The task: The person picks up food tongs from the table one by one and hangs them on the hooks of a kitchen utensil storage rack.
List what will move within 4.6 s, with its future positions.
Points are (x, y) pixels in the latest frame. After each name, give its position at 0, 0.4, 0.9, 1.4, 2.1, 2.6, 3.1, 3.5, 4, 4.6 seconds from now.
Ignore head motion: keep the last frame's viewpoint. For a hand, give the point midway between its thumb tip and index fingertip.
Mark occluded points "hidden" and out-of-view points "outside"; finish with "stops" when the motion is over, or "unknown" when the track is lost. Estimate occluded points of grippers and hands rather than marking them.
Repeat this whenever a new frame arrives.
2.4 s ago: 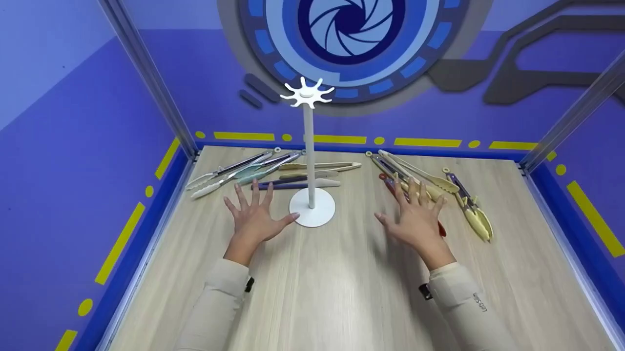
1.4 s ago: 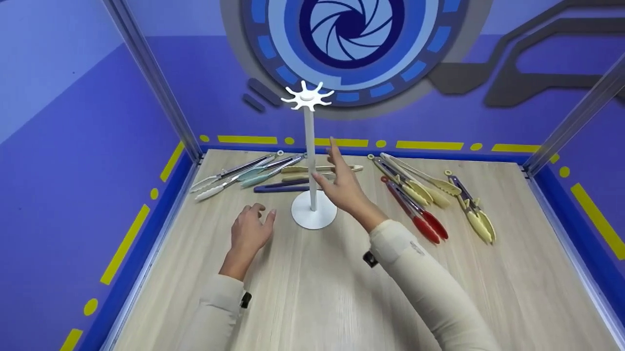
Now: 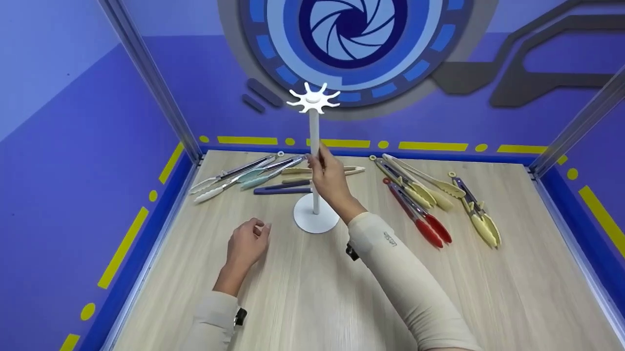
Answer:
white utensil rack with hooks: (315, 161) (322, 162) (344, 166) (363, 171) (378, 172) stops
left hand: (272, 229) (272, 230) (275, 229) (277, 230) (278, 232) (280, 234) (281, 232) (280, 232) (281, 232) (283, 237)
right hand: (312, 158) (319, 160) (341, 165) (361, 168) (376, 169) (374, 169) (403, 147) (393, 124) (381, 114) (390, 112)

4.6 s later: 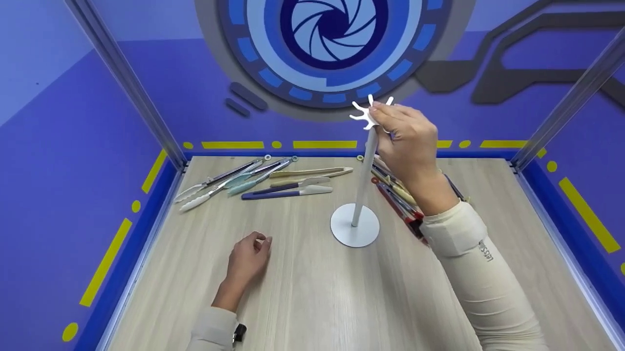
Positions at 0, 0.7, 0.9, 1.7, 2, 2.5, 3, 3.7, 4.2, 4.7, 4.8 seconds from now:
left hand: (273, 242) (274, 237) (270, 227) (252, 200) (258, 199) (260, 202) (261, 205) (262, 212) (265, 200) (270, 181) (271, 180)

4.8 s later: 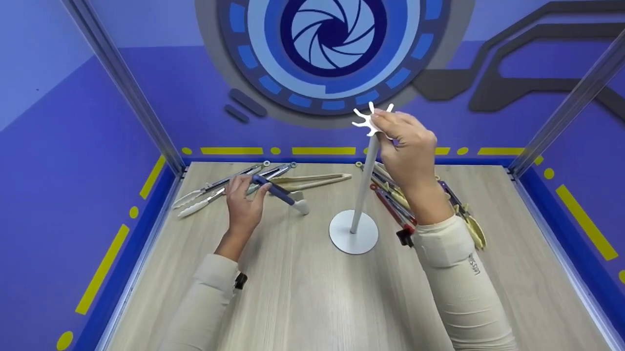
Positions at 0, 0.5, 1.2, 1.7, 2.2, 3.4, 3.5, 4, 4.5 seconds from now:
navy tongs with grey tips: (279, 192) (271, 194) (297, 168) (317, 151) (331, 142) (348, 149) stops
left hand: (270, 186) (274, 173) (301, 141) (324, 120) (338, 108) (359, 117) stops

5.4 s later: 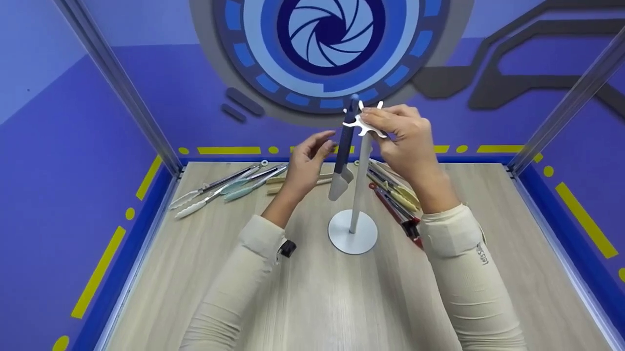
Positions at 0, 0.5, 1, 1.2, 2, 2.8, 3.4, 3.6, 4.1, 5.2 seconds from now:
beige plastic tongs: (317, 179) (317, 179) (317, 179) (317, 179) (313, 179) (312, 182) (311, 188) (311, 190) (311, 191) (303, 168)
left hand: (337, 142) (318, 174) (299, 193) (290, 199) (297, 187) (312, 190) (309, 195) (309, 199) (303, 203) (299, 195)

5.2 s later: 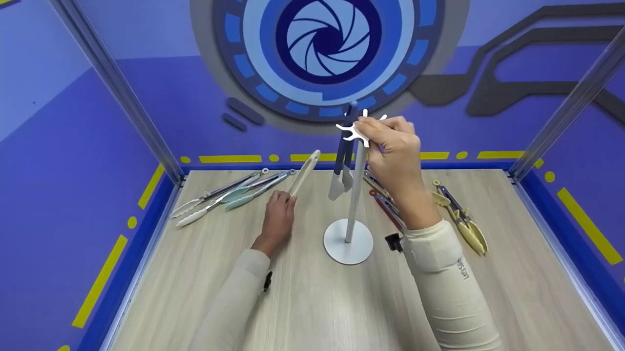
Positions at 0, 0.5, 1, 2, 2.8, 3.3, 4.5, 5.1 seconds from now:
beige plastic tongs: (302, 176) (289, 172) (293, 172) (304, 158) (312, 154) (317, 155) (324, 156) (329, 159)
left hand: (299, 203) (293, 199) (297, 200) (312, 190) (317, 186) (322, 186) (329, 186) (333, 186)

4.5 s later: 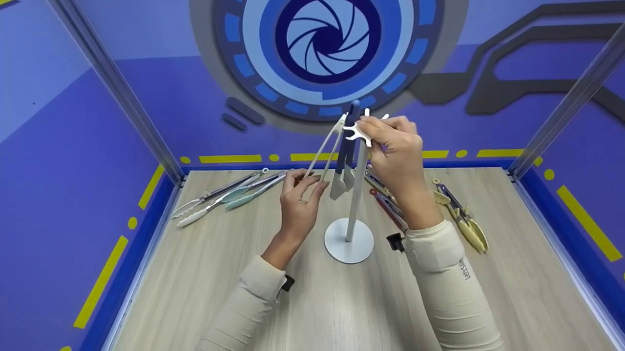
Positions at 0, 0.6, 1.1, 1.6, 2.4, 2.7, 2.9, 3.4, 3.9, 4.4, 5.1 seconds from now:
beige plastic tongs: (325, 155) (331, 158) (336, 160) stops
left hand: (329, 185) (334, 185) (339, 189) (344, 195) (333, 212) (318, 216) (312, 217) (305, 220) (303, 221) (307, 222) (295, 221)

